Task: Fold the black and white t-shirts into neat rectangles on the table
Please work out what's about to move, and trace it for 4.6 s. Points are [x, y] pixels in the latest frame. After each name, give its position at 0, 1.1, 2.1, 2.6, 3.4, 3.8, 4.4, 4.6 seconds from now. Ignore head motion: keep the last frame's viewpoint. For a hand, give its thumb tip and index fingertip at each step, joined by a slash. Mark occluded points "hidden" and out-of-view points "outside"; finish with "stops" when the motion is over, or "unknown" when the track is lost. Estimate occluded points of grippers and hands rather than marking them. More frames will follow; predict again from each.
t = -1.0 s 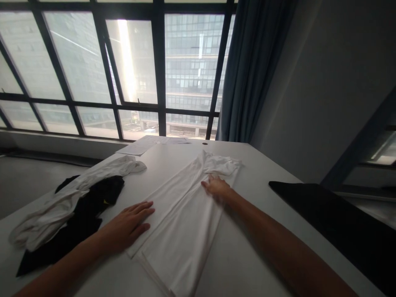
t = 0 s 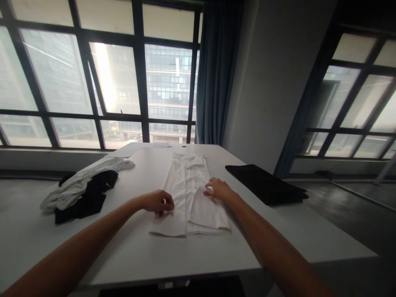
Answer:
white t-shirt: [189, 194] [189, 194] [190, 204] [189, 204] [189, 190] [190, 195] [190, 204] [190, 205]
left hand: [173, 210]/[171, 210] [163, 220]/[165, 215] [158, 221]/[167, 218] [170, 215]/[172, 217] [168, 196]/[164, 184] [165, 211]/[168, 197] [166, 191]/[164, 190] [165, 187]/[163, 182]
right hand: [204, 194]/[205, 190] [201, 222]/[203, 220] [224, 211]/[209, 195] [219, 202]/[221, 204] [212, 194]/[210, 184] [216, 200]/[210, 190] [211, 191]/[209, 182] [213, 186]/[211, 179]

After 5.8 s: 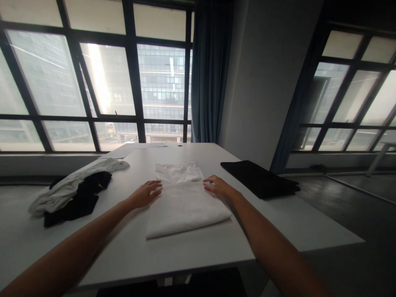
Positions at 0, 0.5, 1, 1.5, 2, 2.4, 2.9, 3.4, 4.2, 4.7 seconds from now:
white t-shirt: [184, 200] [181, 198] [181, 198] [181, 198] [181, 198] [181, 198] [177, 195] [175, 190] [172, 189] [171, 190]
left hand: [162, 191]/[163, 187] [165, 179]/[163, 175] [184, 178]/[184, 173] [198, 180]/[196, 173] [169, 169]/[165, 166] [160, 169]/[159, 166] [144, 208]/[153, 199] [149, 198]/[151, 201] [156, 190]/[157, 180] [165, 195]/[166, 191]
right hand: [205, 189]/[203, 183] [199, 189]/[199, 183] [197, 189]/[198, 182] [198, 188]/[198, 181] [196, 188]/[198, 181] [207, 185]/[200, 180] [210, 201]/[200, 191] [203, 187]/[207, 191] [192, 181]/[191, 175] [181, 189]/[182, 182]

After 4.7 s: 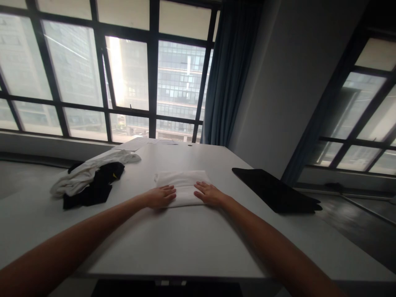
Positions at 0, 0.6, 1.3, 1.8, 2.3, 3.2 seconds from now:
white t-shirt: [183, 188] [183, 188] [187, 184] [265, 162] [273, 185] [276, 186]
white t-shirt: [92, 168] [92, 168] [92, 168] [92, 168] [92, 168] [98, 163]
left hand: [178, 193]/[177, 189] [163, 180]/[160, 175] [156, 179]/[155, 174] [157, 181]/[156, 177] [136, 169]/[132, 163] [100, 155]/[96, 154]
right hand: [193, 189]/[193, 182] [197, 180]/[204, 176] [202, 165]/[204, 165] [285, 158]/[287, 157] [248, 170]/[251, 164] [214, 187]/[213, 186]

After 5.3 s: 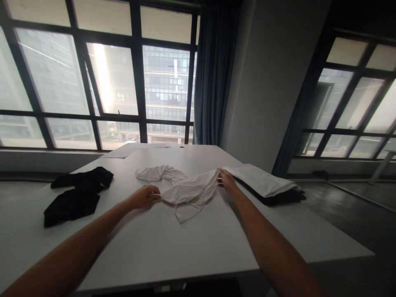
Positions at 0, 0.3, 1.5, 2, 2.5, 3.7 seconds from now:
white t-shirt: [183, 190] [179, 189] [186, 202] [179, 195] [176, 204] [175, 200]
left hand: [162, 196]/[158, 195] [175, 174]/[174, 176] [144, 176]/[140, 177] [125, 186]/[123, 187] [140, 191]/[137, 188] [134, 179]/[134, 178]
right hand: [217, 174]/[214, 170] [189, 194]/[188, 178] [205, 166]/[207, 163] [216, 203]/[209, 189] [201, 182]/[200, 174] [195, 185]/[198, 173]

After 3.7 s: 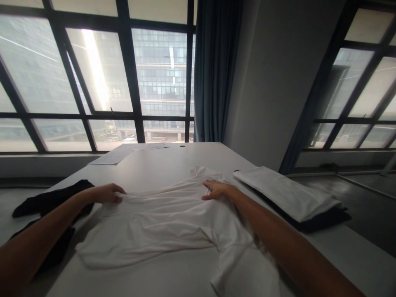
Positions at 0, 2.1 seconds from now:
white t-shirt: [176, 224] [180, 202]
right hand: [201, 202]/[203, 182] [227, 240]/[224, 224]

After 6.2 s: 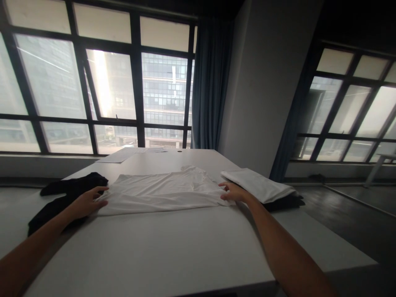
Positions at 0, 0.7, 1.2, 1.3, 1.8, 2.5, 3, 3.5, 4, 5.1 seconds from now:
white t-shirt: [166, 193] [165, 202] [164, 203] [164, 203] [163, 202] [164, 206] [163, 215] [158, 218] [160, 199] [168, 200]
left hand: [110, 199]/[108, 190] [116, 204]/[112, 203] [114, 196]/[110, 196] [112, 195]/[111, 192] [122, 195]/[123, 193] [127, 217]/[131, 206] [125, 208]/[126, 198] [127, 190]/[129, 188] [127, 171]/[126, 172] [123, 195]/[124, 195]
right hand: [221, 198]/[218, 186] [216, 195]/[217, 185] [217, 186]/[218, 183] [217, 185]/[217, 182] [208, 189]/[207, 182] [209, 212]/[209, 192] [208, 197]/[210, 190] [199, 180]/[198, 177] [202, 163]/[203, 160] [213, 198]/[217, 194]

